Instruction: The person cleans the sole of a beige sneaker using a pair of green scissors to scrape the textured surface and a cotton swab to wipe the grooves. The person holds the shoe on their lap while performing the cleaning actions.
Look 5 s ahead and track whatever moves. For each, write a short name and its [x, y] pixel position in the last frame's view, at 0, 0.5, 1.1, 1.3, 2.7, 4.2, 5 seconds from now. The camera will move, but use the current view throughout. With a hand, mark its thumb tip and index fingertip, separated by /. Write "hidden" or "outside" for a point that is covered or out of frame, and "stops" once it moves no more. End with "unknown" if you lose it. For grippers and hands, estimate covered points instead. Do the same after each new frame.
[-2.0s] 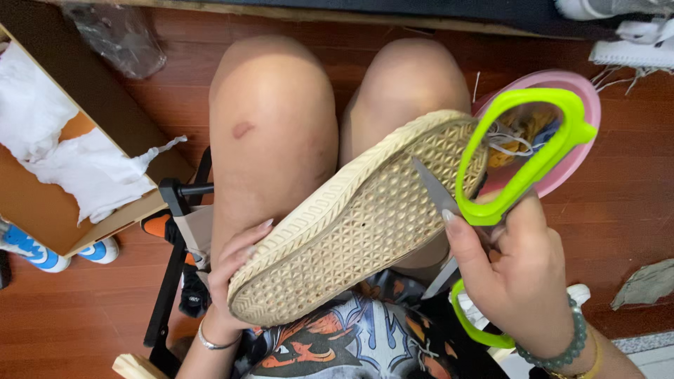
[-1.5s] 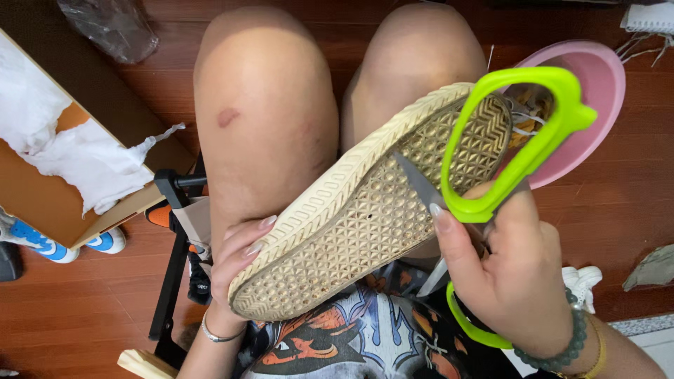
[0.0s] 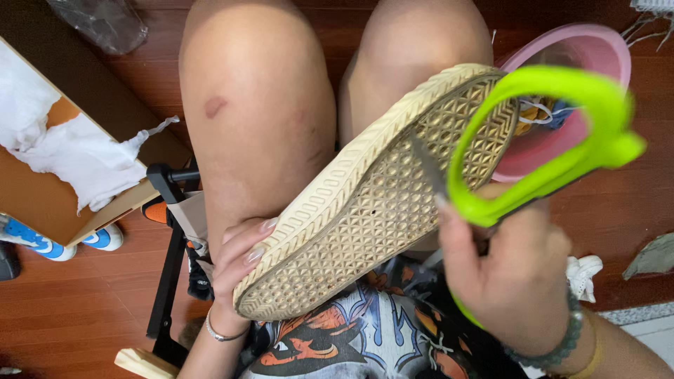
green-handled scissors: [489, 217] [490, 214] [504, 209] [501, 210] [478, 224] [477, 212] [510, 225]
right hand: [445, 209]/[478, 187] [446, 204]/[480, 181] [464, 196]/[501, 174] [464, 201]/[499, 171] [433, 217]/[457, 201] [433, 206]/[462, 184] [470, 222]/[499, 207]

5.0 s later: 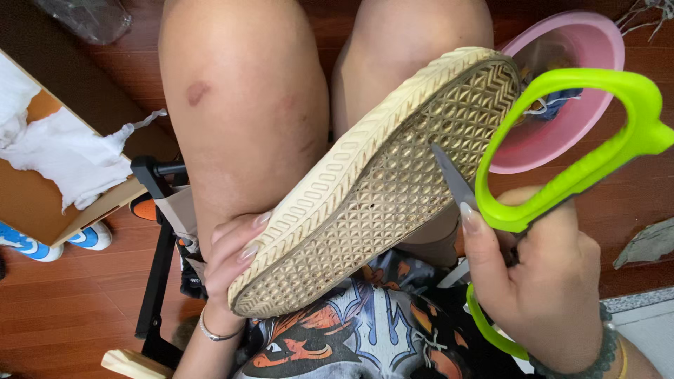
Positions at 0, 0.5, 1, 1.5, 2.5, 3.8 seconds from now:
beige sneaker: [371, 186] [370, 188] [364, 190] [360, 191] [320, 204] [348, 162]
green-handled scissors: [511, 223] [529, 222] [549, 214] [541, 203] outside hidden
left hand: [276, 257]/[249, 248] [270, 262]/[246, 252] [260, 257]/[238, 242] [271, 260]/[243, 242] [253, 299]/[201, 238] [280, 211]/[256, 154]
right hand: [470, 220]/[500, 205] [489, 221]/[523, 202] [523, 226]/[552, 188] [503, 221]/[538, 180] outside unknown

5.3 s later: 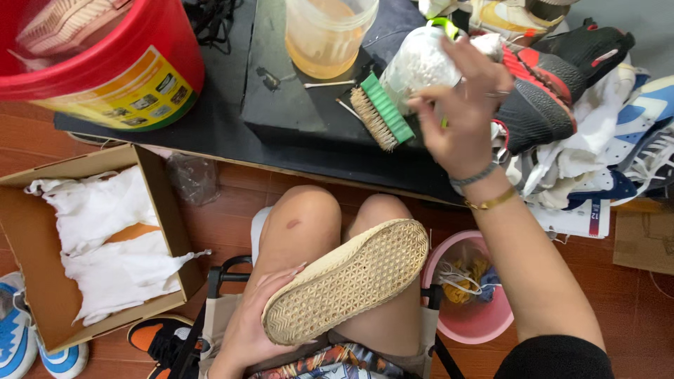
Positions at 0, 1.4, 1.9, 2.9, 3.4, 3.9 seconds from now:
beige sneaker: [348, 280] [344, 302] [348, 300] [352, 294] [353, 298] [350, 300]
cotton swab: hidden [450, 284] [447, 282] [449, 275] [444, 279] [435, 282]
left hand: [310, 340]/[294, 273] [301, 363]/[274, 292] [302, 356]/[275, 293] [310, 358]/[280, 292] [304, 355]/[280, 295] [303, 355]/[280, 295]
right hand: [416, 100]/[427, 95] [462, 287]/[457, 274] [453, 286]/[456, 278] [447, 275]/[460, 279] [443, 280]/[453, 280] [431, 277]/[447, 281]

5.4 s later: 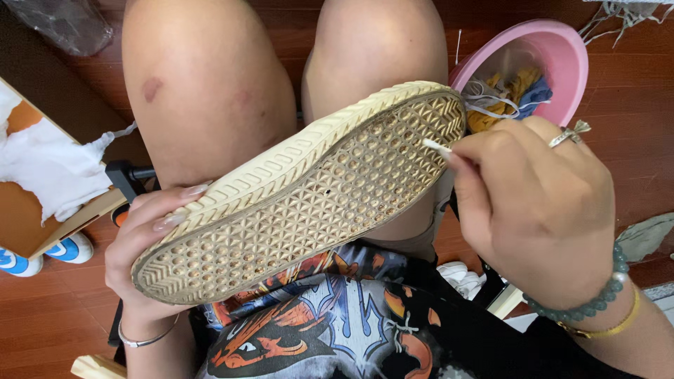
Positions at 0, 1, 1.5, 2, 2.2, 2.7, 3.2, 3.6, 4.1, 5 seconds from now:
beige sneaker: [301, 196] [303, 200] [300, 198] [297, 201] [295, 202] [295, 203] [295, 208] [294, 207] [259, 236] [276, 223]
cotton swab: [450, 154] [426, 152] [448, 149] [478, 155] [471, 159] [447, 156] [442, 157] [439, 146] [475, 166] [423, 167]
left hand: [228, 279]/[165, 220] [221, 278]/[176, 229] [213, 280]/[162, 232] [209, 271]/[151, 227] [203, 271]/[151, 229] [200, 264]/[151, 234] [176, 261]/[144, 242] [201, 282]/[154, 246] [157, 282]/[121, 259] [207, 299]/[137, 254]
right hand: [449, 161]/[463, 153] [448, 170]/[438, 152] [455, 141]/[452, 152] [467, 151]/[478, 141] [461, 154]/[474, 148] [444, 155]/[455, 150] [443, 155]/[454, 153] [440, 148]/[445, 147] [466, 155]/[471, 151] [430, 167]/[434, 158]

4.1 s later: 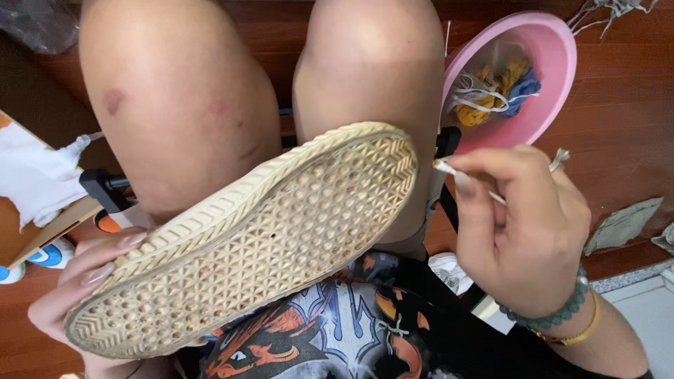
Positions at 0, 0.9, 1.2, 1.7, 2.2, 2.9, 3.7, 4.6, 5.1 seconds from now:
beige sneaker: [247, 242] [265, 229] [276, 228] [275, 231] [274, 230] [278, 229] stops
cotton swab: [471, 182] [418, 180] [389, 189] [356, 192] [349, 189] [365, 185] [356, 186] stops
left hand: [140, 293]/[101, 268] [193, 308]/[118, 264] [203, 307]/[130, 261] [197, 306]/[134, 265] [193, 302]/[134, 264] [197, 303]/[134, 263] [202, 317]/[138, 263] [200, 298]/[141, 261] [202, 307]/[139, 260]
right hand: [462, 170]/[467, 166] [425, 180]/[429, 172] [399, 196]/[404, 182] [379, 197]/[366, 186] [376, 195]/[361, 183] [376, 186]/[376, 182] [371, 189]/[365, 177] [373, 181]/[381, 173] [366, 189]/[375, 177]

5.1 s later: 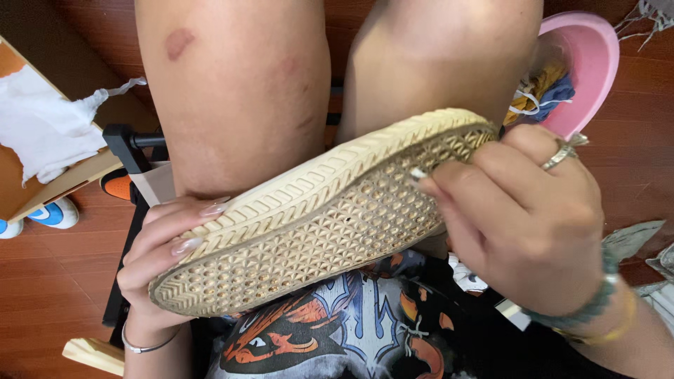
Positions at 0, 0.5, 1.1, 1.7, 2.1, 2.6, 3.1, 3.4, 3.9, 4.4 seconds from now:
cotton swab: [424, 177] [472, 175] [431, 179] [462, 213] [421, 215] [422, 209] [434, 241] [425, 241] [412, 237] [420, 233]
left hand: [241, 295]/[182, 243] [245, 308]/[189, 240] [243, 304]/[187, 247] [237, 307]/[177, 240] [236, 291]/[184, 240] [228, 279]/[186, 247] [218, 279]/[177, 239] [218, 276]/[175, 240] [214, 272]/[168, 246] [219, 274]/[167, 243]
right hand: [431, 185]/[447, 173] [465, 179]/[491, 172] [441, 194]/[446, 182] [473, 216]/[468, 201] [432, 223]/[436, 216] [445, 218]/[433, 207] [454, 247]/[453, 237] [446, 250]/[441, 238] [449, 275]/[427, 236] [454, 262]/[432, 233]

